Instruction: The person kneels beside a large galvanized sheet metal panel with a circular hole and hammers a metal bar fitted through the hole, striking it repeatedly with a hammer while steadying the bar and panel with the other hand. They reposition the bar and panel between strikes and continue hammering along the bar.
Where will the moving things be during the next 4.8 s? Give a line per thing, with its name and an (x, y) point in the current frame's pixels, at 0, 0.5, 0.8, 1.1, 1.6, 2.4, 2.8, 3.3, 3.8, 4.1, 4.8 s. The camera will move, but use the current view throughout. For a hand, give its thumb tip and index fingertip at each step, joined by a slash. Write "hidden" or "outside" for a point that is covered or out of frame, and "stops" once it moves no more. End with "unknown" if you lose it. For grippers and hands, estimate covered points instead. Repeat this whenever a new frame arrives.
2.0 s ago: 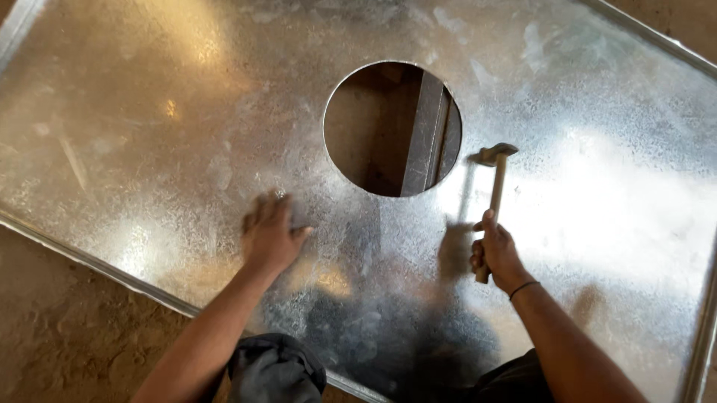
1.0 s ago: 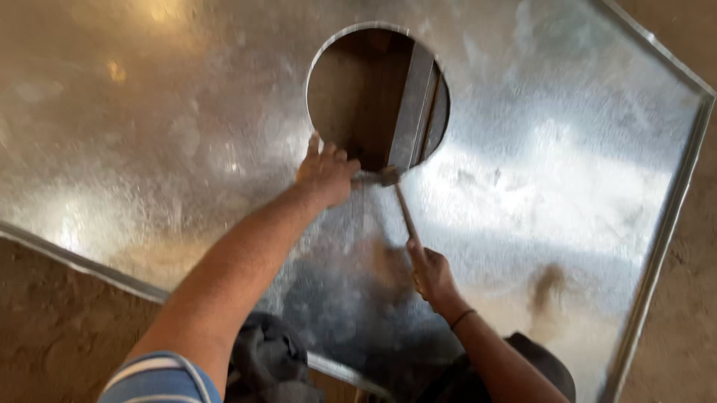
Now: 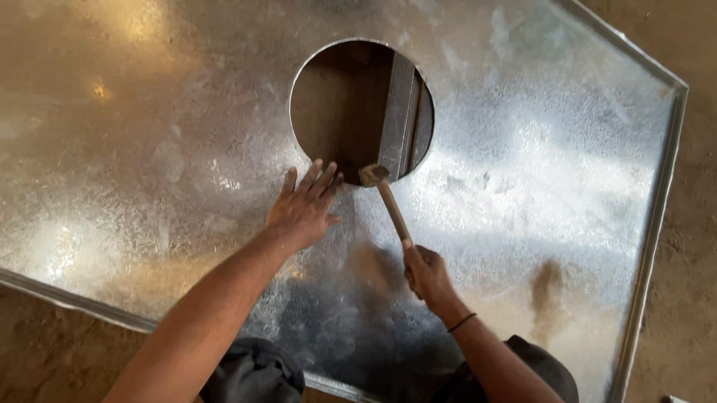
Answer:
hammer with wooden handle: (394, 215) (434, 76) (446, 82) (436, 96) (460, 163) (467, 140) (472, 157) (532, 119) (506, 98) (508, 95) (435, 85)
galvanized sheet metal panel with circular hole: (274, 123) (274, 123) (274, 123) (274, 123) (270, 133) (279, 116) (281, 104) stops
left hand: (341, 217)/(341, 174) (337, 226)/(339, 179) (337, 228)/(339, 180) (337, 226)/(341, 177) (82, 271)/(18, 293) (89, 276)/(98, 283) (148, 215)/(74, 212) (396, 238)/(431, 174) (412, 236)/(429, 178) stops
right hand: (411, 240)/(411, 266) (443, 86)/(432, 123) (445, 92)/(438, 128) (452, 104)/(449, 138) (429, 165)/(427, 181) (441, 162)/(443, 175) (447, 176)/(443, 190) (510, 162)/(495, 172) (478, 124)/(466, 151) (481, 123)/(468, 150) (446, 92)/(439, 123)

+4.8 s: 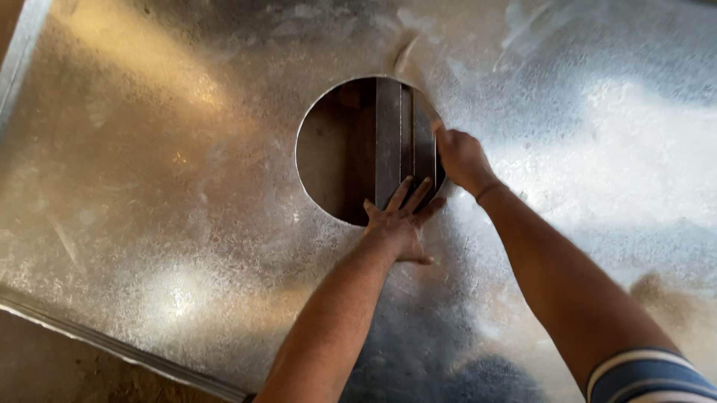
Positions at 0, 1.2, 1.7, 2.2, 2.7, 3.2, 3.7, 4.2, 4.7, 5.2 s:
hammer with wooden handle: (427, 106) (440, 106) (483, 115) (459, 126) (501, 170) (510, 179) (508, 181) (496, 174) (409, 197) (396, 213)
left hand: (434, 265)/(443, 197) (435, 266)/(443, 199) (433, 265)/(442, 198) (433, 265)/(441, 198) (432, 265)/(441, 197) (368, 247)/(367, 199) (187, 276)/(147, 267) (301, 255)/(264, 212) (354, 258)/(298, 199) (354, 257)/(299, 199)
right hand: (440, 110)/(441, 143) (456, 131)/(461, 166) (489, 147)/(489, 178) (474, 146)/(477, 177) (483, 195)/(482, 213) (487, 213)/(489, 224) (487, 213)/(490, 223) (490, 208)/(484, 207) (419, 224)/(433, 234) (411, 242)/(425, 239)

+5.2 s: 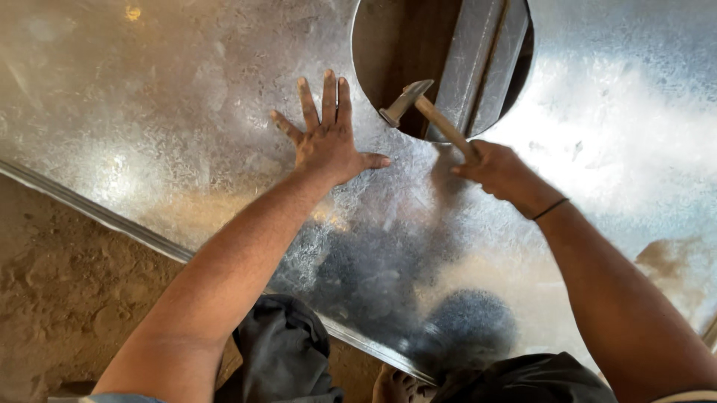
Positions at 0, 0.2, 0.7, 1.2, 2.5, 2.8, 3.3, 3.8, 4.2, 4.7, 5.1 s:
hammer with wooden handle: (447, 129) (473, 108) (447, 123) (385, 100) outside (514, 35) (580, 194) (577, 188) (586, 170) (572, 198) (686, 58)
galvanized sheet metal panel with circular hole: (333, 54) (333, 54) (333, 54) (333, 54) (333, 54) (333, 54) (333, 54) (338, 17) (338, 25) (347, 18) (347, 18)
left hand: (389, 167)/(339, 82) (388, 166)/(339, 82) (387, 167)/(340, 81) (371, 176)/(341, 78) (410, 218)/(434, 132) (413, 215)/(433, 132) (430, 191)/(434, 123) (443, 161)/(394, 152) (459, 140)/(414, 118) (508, 195)/(523, 131) (509, 197)/(525, 133)
right hand: (455, 164)/(469, 165) (450, 151)/(462, 154) (434, 161)/(446, 161) (370, 115)/(380, 127) (504, 13)/(550, 15) (521, 54)/(538, 89) (540, 206)/(539, 217) (543, 200)/(542, 208) (552, 178)/(550, 190) (537, 221)/(531, 230) (622, 125)/(604, 140)

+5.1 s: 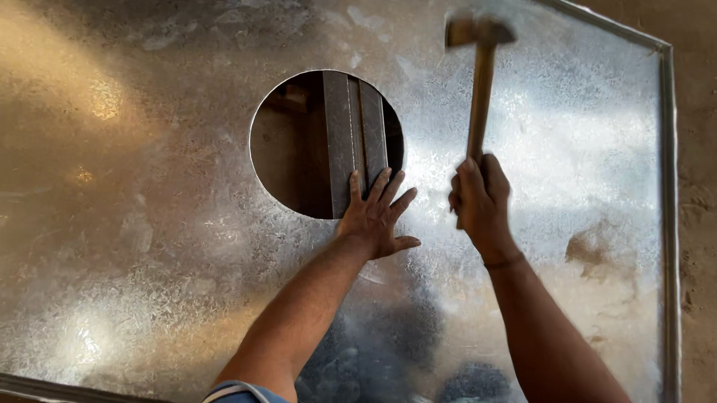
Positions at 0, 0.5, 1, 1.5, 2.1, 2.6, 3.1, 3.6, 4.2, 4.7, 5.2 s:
hammer with wooden handle: (478, 112) (415, 91) (422, 106) (422, 142) (479, 246) (424, 250) (429, 248) (451, 248) (456, 229) (434, 193) (434, 193)
galvanized sheet metal panel with circular hole: (234, 160) (234, 160) (234, 160) (234, 160) (234, 160) (239, 145) (275, 146) (289, 148) (305, 129) stops
left hand: (419, 244)/(413, 189) (420, 242)/(412, 187) (420, 240)/(412, 186) (417, 239)/(409, 187) (328, 270)/(321, 241) (145, 361)/(103, 358) (162, 362)/(119, 354) outside/(249, 361) (421, 209)/(394, 176) (420, 215)/(394, 182) (418, 215)/(392, 182)
right hand: (465, 166)/(460, 180) (409, 117)/(413, 137) (422, 133)/(421, 156) (428, 175)/(430, 197) (477, 279)/(493, 279) (413, 275)/(412, 276) (419, 266)/(419, 278) (439, 264)/(438, 279) (449, 250)/(447, 262) (437, 216)/(435, 232) (436, 217)/(435, 230)

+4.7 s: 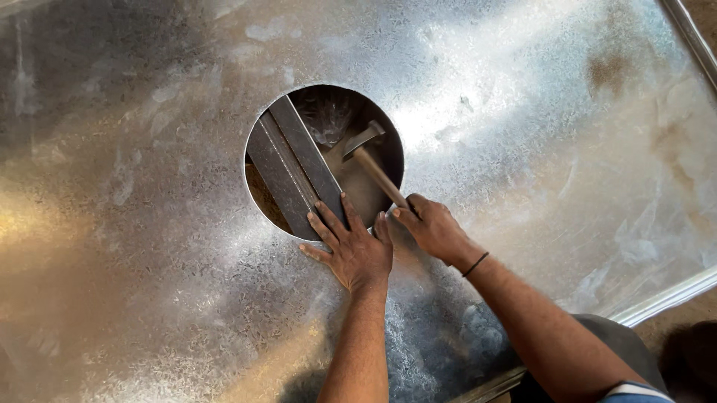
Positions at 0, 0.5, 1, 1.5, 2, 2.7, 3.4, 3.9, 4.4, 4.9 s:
hammer with wooden handle: (387, 185) (387, 185) (384, 182) (386, 180) (384, 192) (392, 150) (371, 132) (361, 130) (360, 132) (374, 136)
left hand: (381, 215)/(343, 195) (379, 216)/(341, 196) (379, 216)/(340, 196) (378, 217)/(340, 197) (373, 217)/(338, 198) stops
right hand: (398, 208)/(408, 220) (398, 208)/(407, 218) (397, 202)/(404, 213) (398, 200)/(405, 212) (393, 220)/(399, 233) (410, 161)/(435, 161) (388, 147)/(416, 142) (379, 138)/(407, 132) (379, 134)/(406, 126) (396, 150)/(418, 162)

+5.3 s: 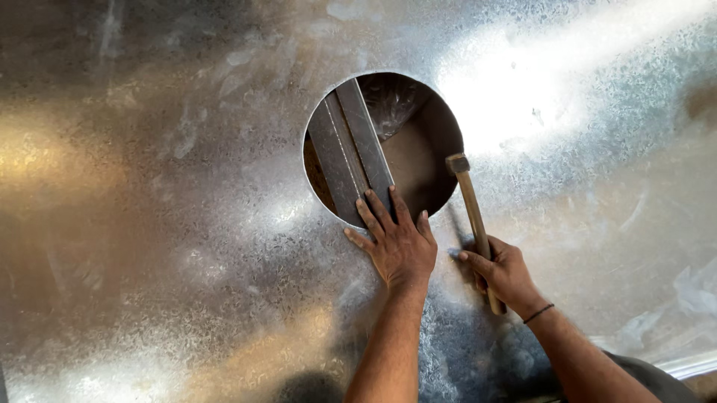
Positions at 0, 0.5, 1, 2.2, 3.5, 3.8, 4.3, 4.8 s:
hammer with wooden handle: (475, 221) (483, 211) (486, 214) (484, 261) (474, 261) (475, 260) (473, 264) (399, 98)
galvanized sheet metal panel with circular hole: (290, 179) (290, 179) (290, 183) (292, 186) (283, 182) (285, 189) (281, 186) (280, 193)
left hand: (423, 215)/(391, 188) (435, 241)/(393, 194) (369, 240)/(339, 203) (360, 238)/(340, 208) (361, 230)/(341, 206) (367, 232)/(348, 223) (363, 233)/(344, 228) (398, 271)/(387, 200)
right hand: (462, 256)/(465, 258) (467, 239)/(469, 246) (466, 233)/(471, 242) (456, 285)/(467, 295) (451, 301)/(458, 303) (450, 298)/(458, 302) (457, 300)/(456, 305) (403, 148)/(405, 168)

